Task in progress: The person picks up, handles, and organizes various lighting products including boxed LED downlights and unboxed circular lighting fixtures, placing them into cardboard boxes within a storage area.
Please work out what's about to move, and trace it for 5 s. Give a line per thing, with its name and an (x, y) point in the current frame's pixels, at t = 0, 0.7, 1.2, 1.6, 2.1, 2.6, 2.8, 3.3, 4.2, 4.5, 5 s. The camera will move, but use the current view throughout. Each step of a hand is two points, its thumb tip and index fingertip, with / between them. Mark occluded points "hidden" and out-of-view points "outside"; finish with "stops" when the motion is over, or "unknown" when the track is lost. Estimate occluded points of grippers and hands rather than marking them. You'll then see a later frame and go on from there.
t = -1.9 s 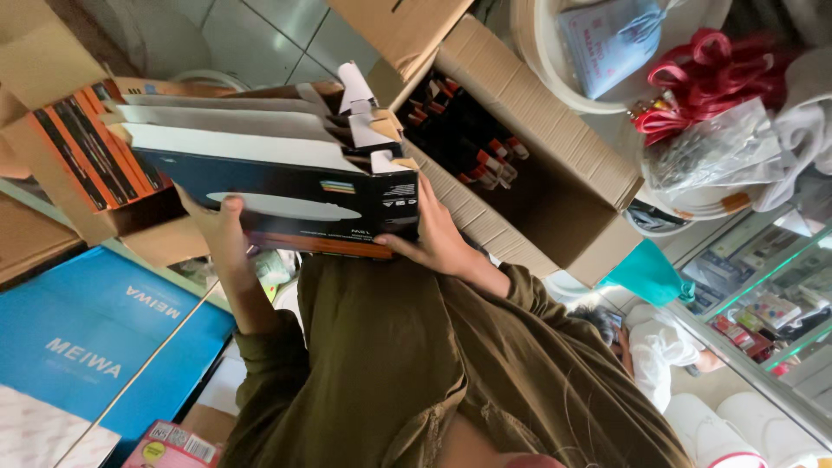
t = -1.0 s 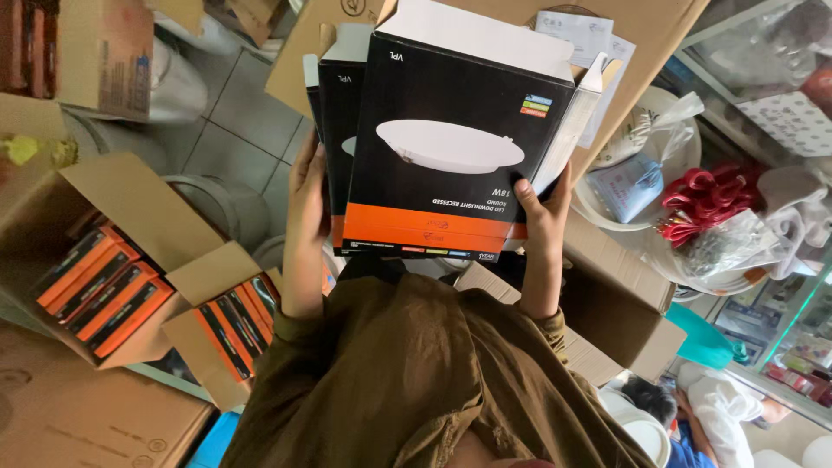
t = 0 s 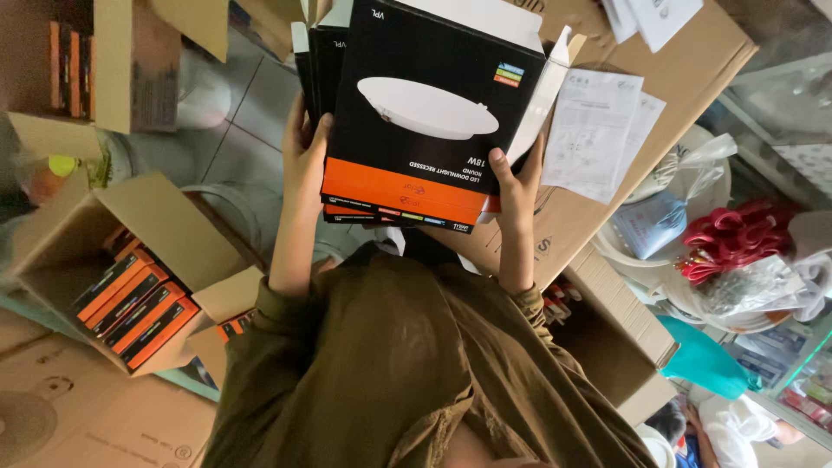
stack of flat black-and-orange downlight boxes: (422, 114) (369, 135) (291, 172) (184, 222) stops
black-and-orange LED downlight box: (429, 114) (418, 117) (381, 134) (331, 182) (321, 199) (304, 200) (297, 200) (244, 271) (205, 354) (207, 361) (188, 347)
left hand: (327, 116)/(310, 86) (357, 90)/(352, 61) (307, 144)/(266, 94) (229, 228)/(195, 176) (238, 235)/(213, 219) (206, 271)/(185, 240) (186, 266)/(193, 255) (142, 384)/(63, 330) (200, 407)/(128, 423) (196, 418)/(149, 429) (157, 421)/(124, 439)
right hand: (494, 150)/(528, 121) (475, 106)/(526, 79) (461, 148)/(503, 108) (427, 194)/(428, 164) (400, 211)/(391, 197) (387, 188)/(389, 152) (378, 188)/(381, 155) (340, 239)/(337, 205) (287, 309)/(279, 287) (264, 296)/(269, 299) (298, 314)/(241, 274)

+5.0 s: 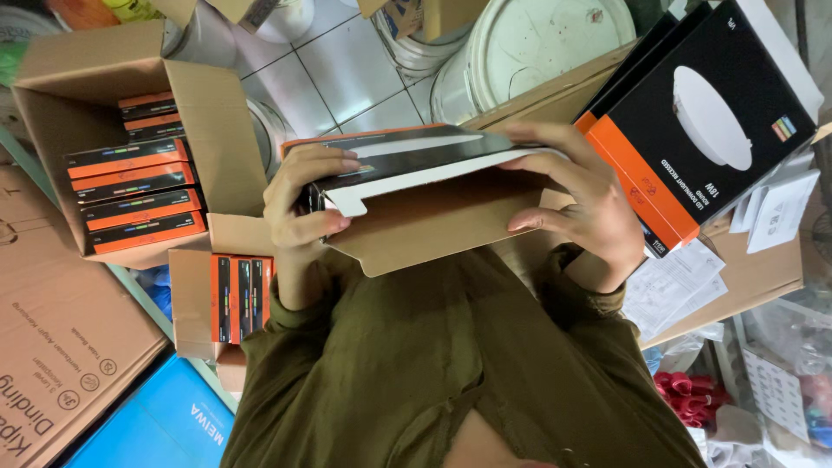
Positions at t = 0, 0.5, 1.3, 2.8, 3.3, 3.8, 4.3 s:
black-and-orange LED downlight box: (429, 182) (437, 160) (451, 169) (460, 128) (458, 126) (460, 122) (453, 138)
left hand: (359, 215)/(341, 209) (373, 213)/(344, 191) (374, 268)/(354, 214) (348, 217)/(365, 165) (359, 194)/(369, 164) (394, 196)/(373, 121) (376, 208)/(331, 129)
right hand: (508, 230)/(507, 164) (545, 169)/(528, 156) (590, 160)/(565, 126) (601, 156)/(609, 126) (579, 149)/(600, 138) (547, 172)/(569, 138) (525, 189)/(527, 123)

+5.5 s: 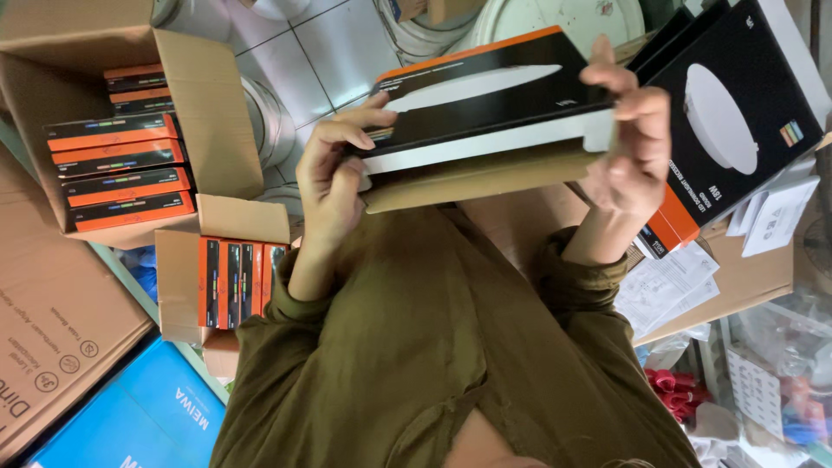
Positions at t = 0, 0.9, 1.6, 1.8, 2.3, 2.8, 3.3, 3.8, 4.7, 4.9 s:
black-and-orange LED downlight box: (484, 110) (455, 108) (448, 108) (451, 105) (463, 90) (456, 72) (454, 65) (448, 64) (436, 68) (436, 64)
left hand: (356, 164)/(360, 141) (365, 195)/(320, 189) (351, 180)/(328, 177) (360, 186)/(341, 183) (367, 160)/(335, 149) (374, 164)/(322, 92) (371, 144)/(335, 111) (369, 137)/(336, 73) (385, 161)/(329, 118) (387, 150)/(331, 108)
right hand: (591, 163)/(612, 111) (578, 160)/(608, 117) (553, 174)/(589, 117) (548, 159)/(596, 106) (553, 130)/(610, 118) (544, 130)/(600, 106) (531, 122)/(594, 124) (544, 137)/(603, 134) (519, 126)/(563, 90) (511, 127)/(557, 94)

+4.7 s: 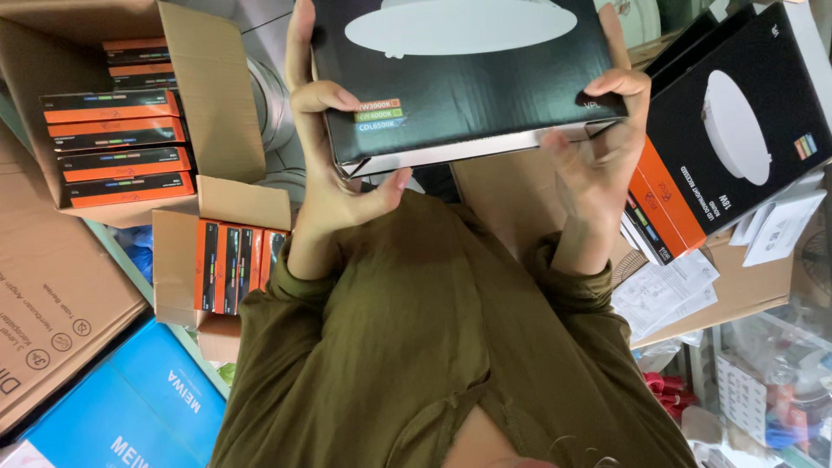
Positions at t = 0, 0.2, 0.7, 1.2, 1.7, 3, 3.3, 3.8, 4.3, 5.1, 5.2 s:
black-and-orange LED downlight box: (464, 62) (464, 59) (465, 61) (459, 61) (489, 136) (450, 96) (454, 117) (458, 138) (494, 162) (507, 173) (502, 163)
left hand: (404, 154)/(350, 105) (406, 143)/(353, 96) (406, 140)/(358, 109) (319, 143)/(335, 69) (422, 197)/(380, 114) (296, 147)/(302, 74) (322, 165)/(344, 97) (318, 123)/(349, 118) (382, 102)/(377, 71) (428, 165)/(405, 57) (422, 202)/(399, 45)
right hand: (543, 129)/(593, 95) (535, 129)/(586, 99) (535, 130)/(585, 115) (508, 137)/(588, 70) (543, 198)/(606, 126) (539, 154)/(541, 95) (521, 125)/(529, 88) (531, 195)/(560, 118) (571, 264)/(638, 220) (596, 261)/(626, 220) (595, 248)/(627, 214)

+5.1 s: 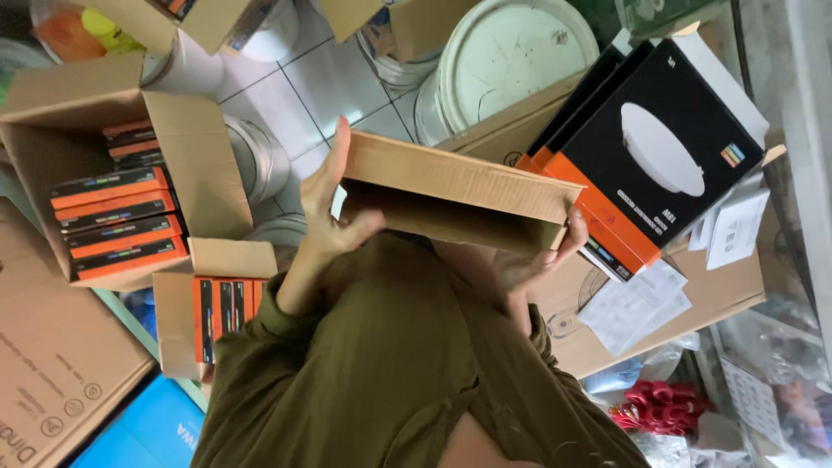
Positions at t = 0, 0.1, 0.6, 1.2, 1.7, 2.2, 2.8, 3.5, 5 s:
black-and-orange LED downlight box: (455, 195) (448, 188) (370, 100) outside outside outside (320, 78) (383, 250) (467, 284)
round white LED downlight: hidden hidden hidden outside outside outside (460, 155) (503, 267) (453, 285)
left hand: (381, 205)/(335, 115) (383, 240)/(325, 112) (315, 162)/(230, 59) (301, 58)/outside (290, 66)/outside (296, 83)/(163, 13) (335, 134)/(226, 116) (405, 280)/(309, 234) (434, 299)/(381, 213)
right hand: (554, 255)/(575, 210) (551, 244)/(574, 205) (529, 150)/(527, 112) outside outside outside (569, 158)/(569, 102) (566, 259)/(577, 218) (485, 338)/(471, 285)

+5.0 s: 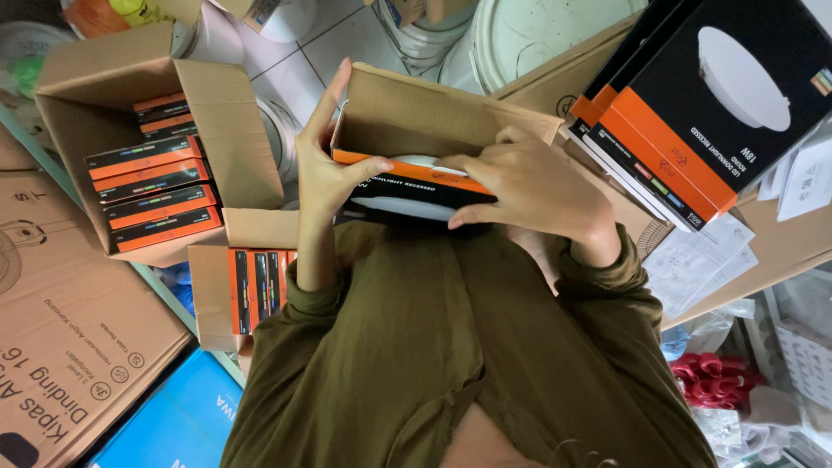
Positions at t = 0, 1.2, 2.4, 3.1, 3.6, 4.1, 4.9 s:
black-and-orange LED downlight box: (435, 156) (521, 141) (617, 274) (609, 252) (614, 223) (612, 203) (617, 190)
round white LED downlight: (422, 162) (501, 149) (588, 264) (583, 246) (588, 221) (590, 207) (594, 195)
folded white instruction leaflet: (809, 179) (809, 179) (809, 179) (828, 212) (732, 276) (610, 294) (763, 318)
left hand: (396, 166)/(341, 65) (396, 104)/(420, 37) (595, 177)/(591, 162) (590, 148)/(578, 153) (564, 120)/(567, 117) (531, 116)/(542, 101) (535, 110)/(550, 96)
right hand: (455, 224)/(442, 160) (529, 212)/(516, 184) (782, 305)/(831, 306) (767, 190)/(787, 187) (797, 308)/(804, 286) (654, 266)/(697, 236) (825, 354)/(829, 349)

